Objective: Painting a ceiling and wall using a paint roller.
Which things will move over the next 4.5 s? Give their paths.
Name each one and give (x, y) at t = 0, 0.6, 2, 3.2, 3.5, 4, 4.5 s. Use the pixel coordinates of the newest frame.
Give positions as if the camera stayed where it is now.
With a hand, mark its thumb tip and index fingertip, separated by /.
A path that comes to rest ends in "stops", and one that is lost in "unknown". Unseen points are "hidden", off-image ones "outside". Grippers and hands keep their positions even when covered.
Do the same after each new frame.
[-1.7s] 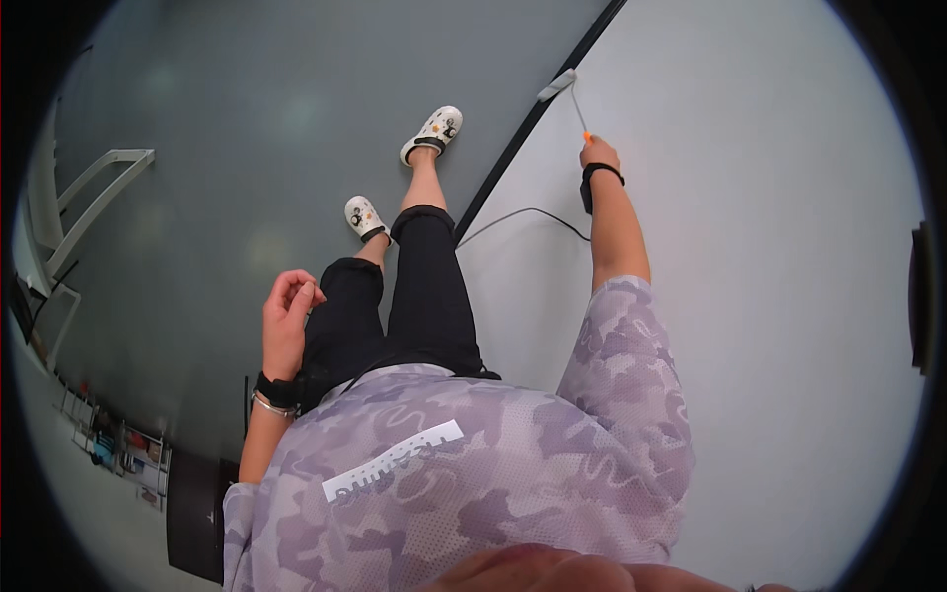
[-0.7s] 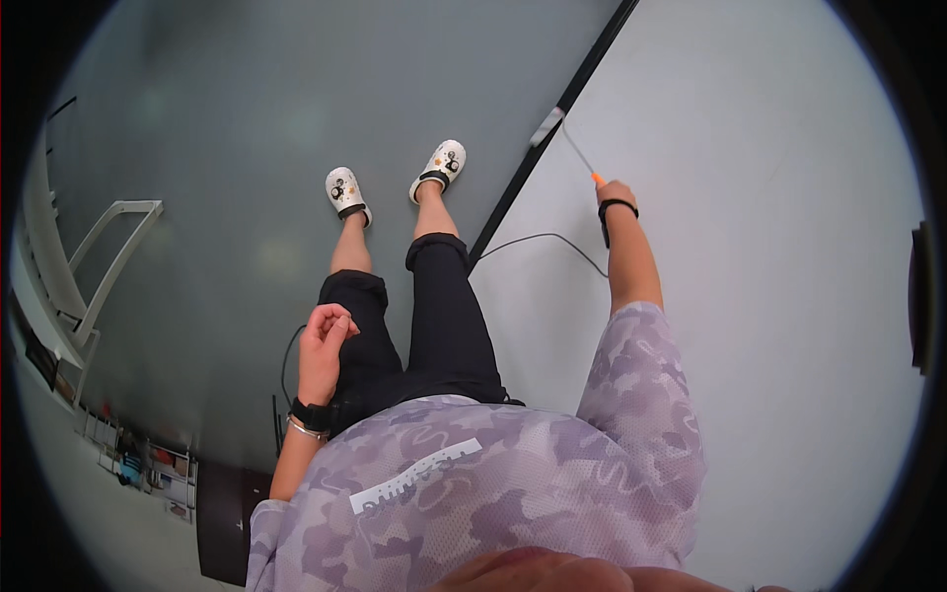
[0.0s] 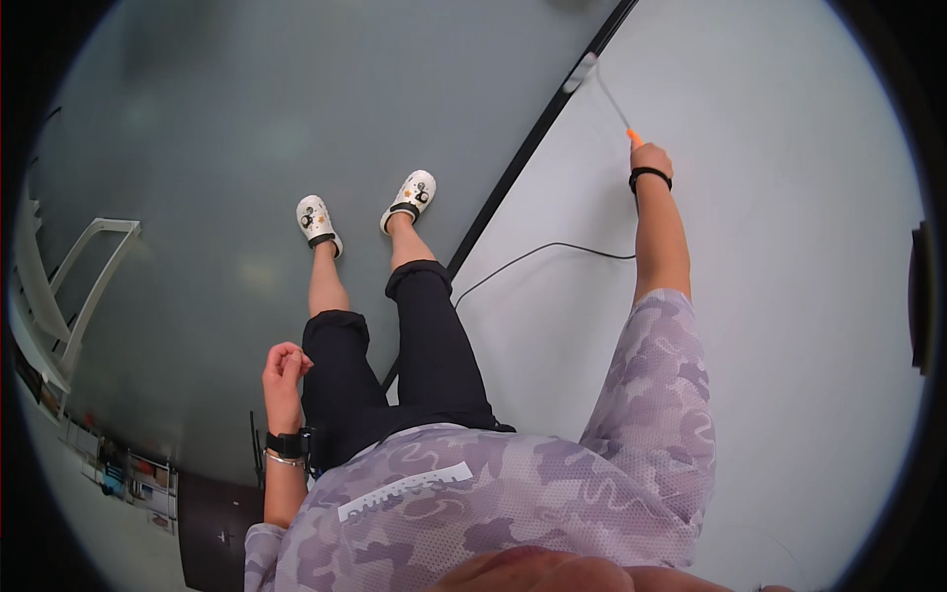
paint roller with orange handle: (614, 105) (600, 101) (641, 58) (616, 90) (705, 115) (665, 103) (803, 458)
left hand: (296, 352)/(300, 350) (313, 335)/(316, 332) (386, 206)/(389, 206) (342, 272)/(348, 257) (451, 288)/(447, 243) (401, 407)/(414, 359) (491, 543)/(499, 489)
right hand: (631, 136)/(643, 156) (631, 124)/(645, 139) (667, 92)/(677, 110) (632, 162)/(626, 178) (675, 361)/(641, 336) (344, 448)/(346, 392) (492, 457)/(482, 441)

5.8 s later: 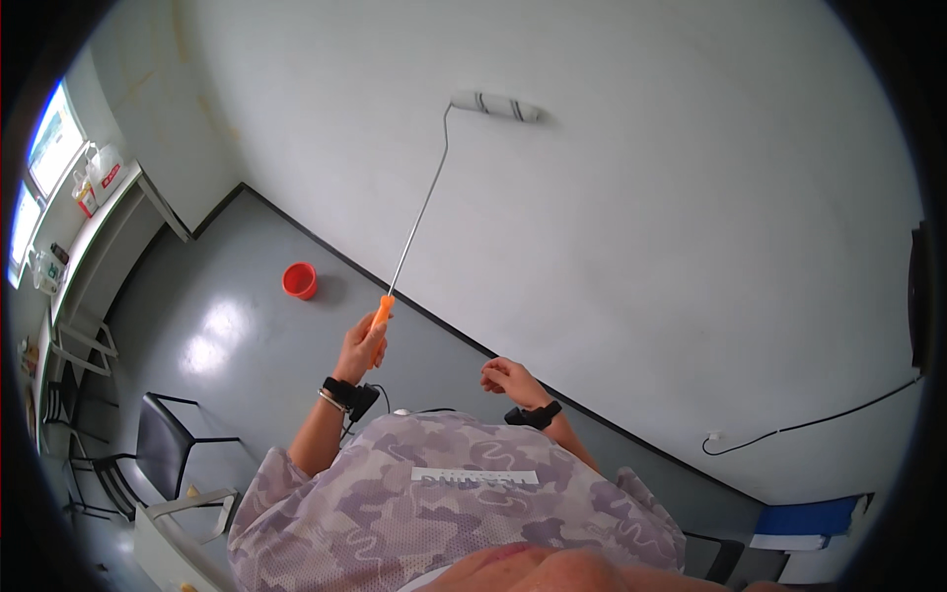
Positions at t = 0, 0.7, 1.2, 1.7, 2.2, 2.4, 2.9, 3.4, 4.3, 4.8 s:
paint roller with orange handle: (420, 215) (424, 196) (432, 254) (457, 240) (380, 199) (370, 191) (420, 209) (417, 179) (405, 333) (420, 329)
left hand: (383, 323)/(392, 316) (395, 308)/(400, 297) (398, 351)/(399, 345) (417, 339)/(412, 327) (388, 349)/(379, 320) (386, 345)/(375, 312) (399, 320)/(395, 305) (379, 286)/(385, 279) (369, 387)/(363, 392) (377, 364)/(374, 363)
right hand: (488, 369)/(483, 373) (526, 380)/(521, 385) (524, 381)/(519, 385) (509, 369)/(507, 372) (451, 332)/(450, 336) (450, 334)/(451, 337) (467, 334)/(465, 335) (479, 352)/(479, 354) (490, 419)/(491, 420) (469, 476)/(472, 475)

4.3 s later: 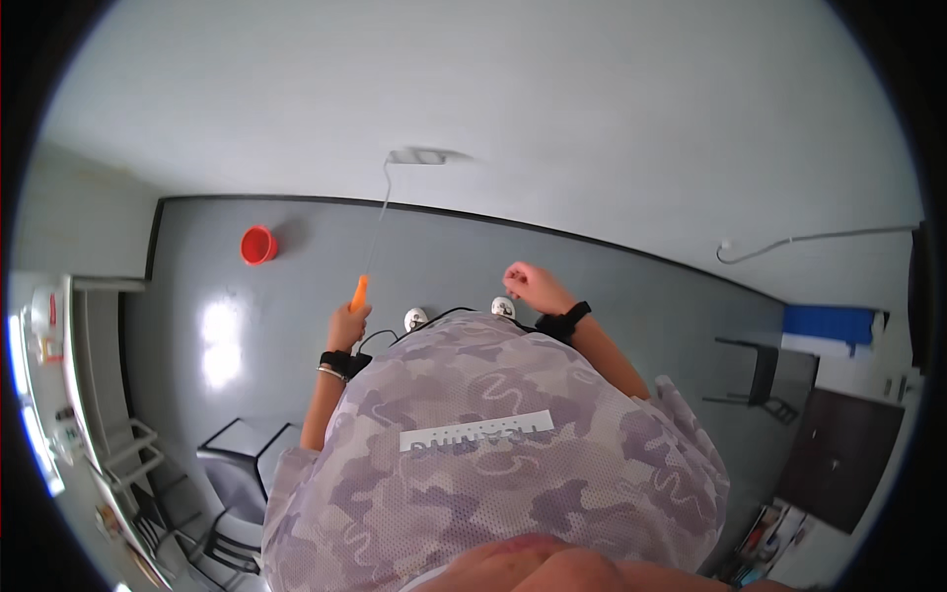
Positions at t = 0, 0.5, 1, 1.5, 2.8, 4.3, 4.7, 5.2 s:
paint roller with orange handle: (377, 229) (391, 218) (401, 219) (379, 148) (338, 337) (259, 353) (220, 293) (239, 248)
left hand: (369, 305)/(366, 313) (365, 277)/(361, 278) (382, 289)/(378, 289) (376, 300)/(386, 295) (362, 366)/(361, 373) (273, 377)/(275, 386) (227, 331)/(224, 329) (233, 283)/(233, 284)
right hand: (507, 282)/(509, 282) (511, 352)/(513, 349) (547, 379)/(545, 374) (567, 368)/(563, 368) (519, 323)/(516, 323) (490, 327)/(495, 330) (396, 273)/(400, 276) (393, 426)/(403, 425)

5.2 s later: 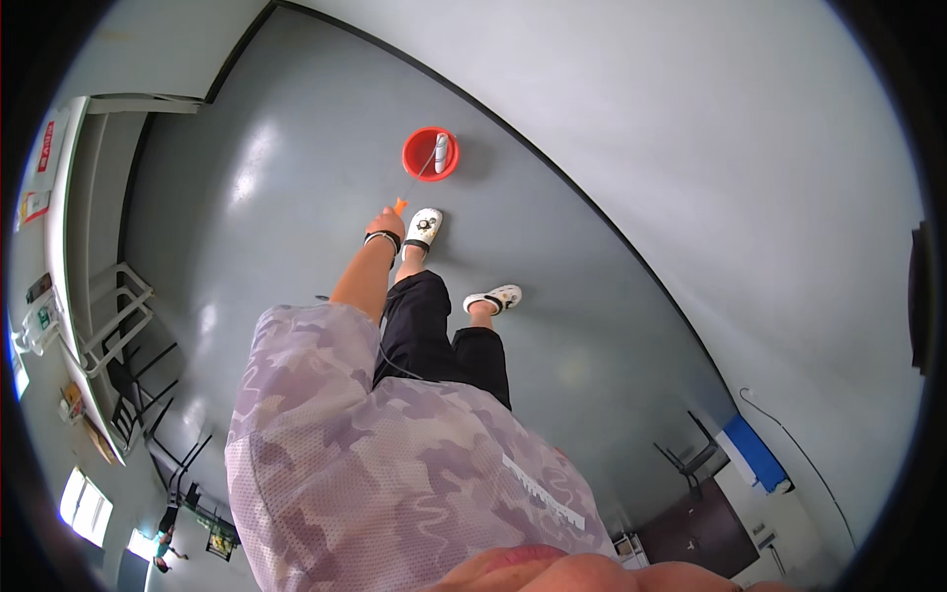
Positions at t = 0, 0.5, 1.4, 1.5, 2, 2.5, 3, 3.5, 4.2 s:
paint roller with orange handle: (419, 173) (411, 180) (383, 188) (371, 174) hidden outside (537, 79) (761, 22) (595, 155)
left hand: (393, 221)/(387, 217) (418, 212)/(414, 223) (380, 291)/(375, 283) (362, 273)/(353, 265) (403, 391)/(433, 355) (514, 108)/(487, 140) (405, 226)/(392, 235) (587, 171)/(557, 183) (483, 252)/(471, 259)
right hand: (540, 451)/(542, 448) (538, 426)/(533, 426) (536, 403)/(532, 401) (533, 399)/(528, 399) (540, 372)/(536, 370) (529, 417)/(525, 416) (543, 361)/(540, 359) (528, 395)/(526, 393) (530, 369)/(525, 367)

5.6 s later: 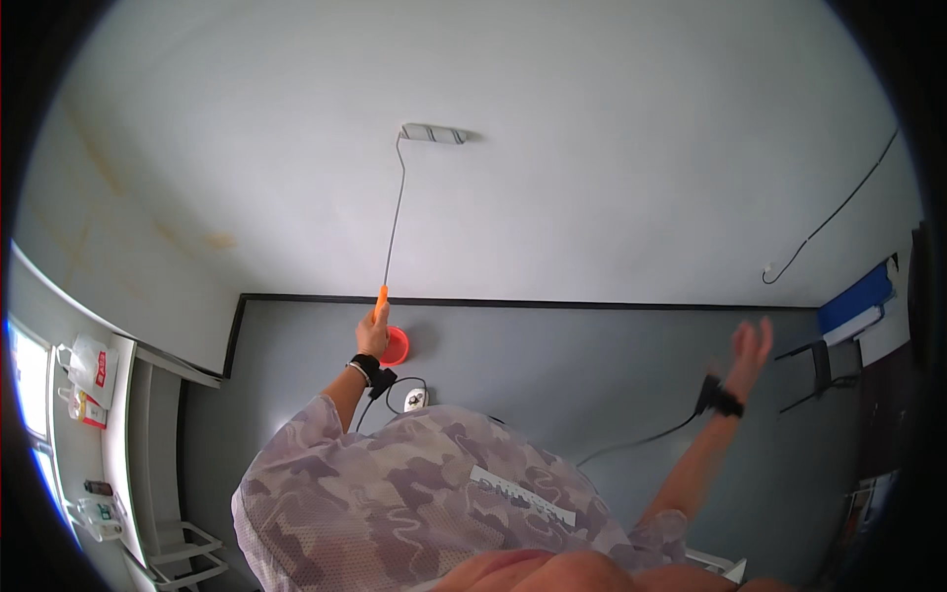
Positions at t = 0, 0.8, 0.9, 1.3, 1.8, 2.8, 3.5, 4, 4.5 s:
paint roller with orange handle: (394, 229) (413, 242) (418, 242) (426, 234) (436, 158) (438, 112) (434, 250) (407, 201) (394, 132)
left hand: (382, 304)/(386, 322) (418, 308)/(423, 321) (424, 307)/(429, 319) (434, 333)/(447, 328) (316, 357)/(326, 356) (264, 397)/(264, 393) (242, 416)/(242, 412) (218, 442)/(219, 440) (221, 429)/(222, 427)
right hand: (737, 337)/(745, 328) (542, 361)/(535, 358) (506, 356)/(500, 353) (442, 353)/(428, 342) (404, 292)/(414, 282) (429, 201)/(422, 231) (431, 315)/(429, 340) (406, 236)/(409, 269) (388, 204)/(388, 235)

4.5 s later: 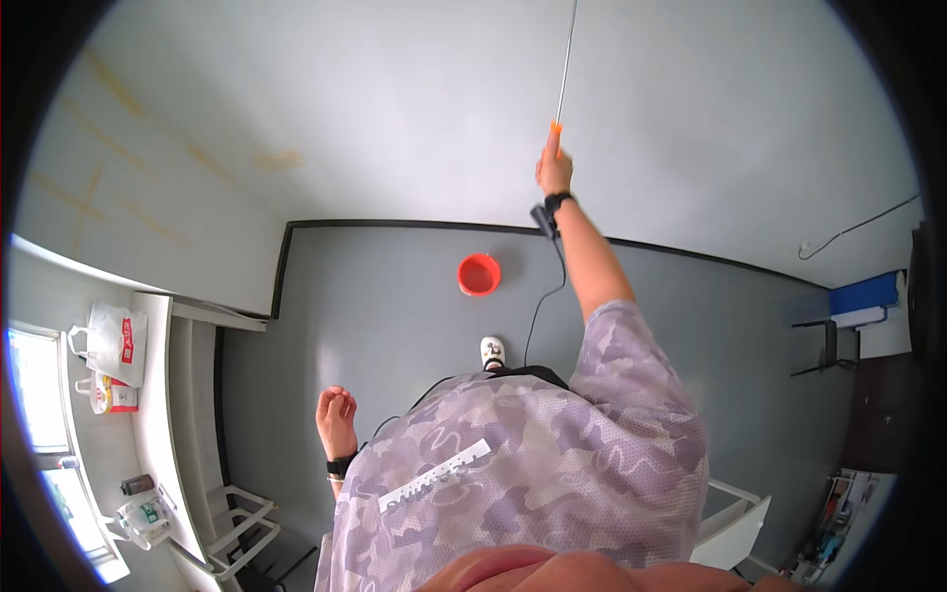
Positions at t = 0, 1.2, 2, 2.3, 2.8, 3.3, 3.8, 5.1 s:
paint roller with orange handle: (567, 62) (551, 81) (513, 181) (517, 128) (492, 164) (523, 209) (499, 208) (432, 216)
left hand: (339, 396)/(340, 393) (310, 327)/(310, 324) (314, 341)/(315, 338) (323, 339)/(324, 335) unknown
right hand: (555, 133)/(543, 164) (542, 173)/(533, 195) (517, 243)/(514, 272) (522, 217)/(519, 244) (496, 225)/(499, 253) (536, 261)/(539, 289) (520, 257)/(526, 285) (438, 260)/(434, 290)

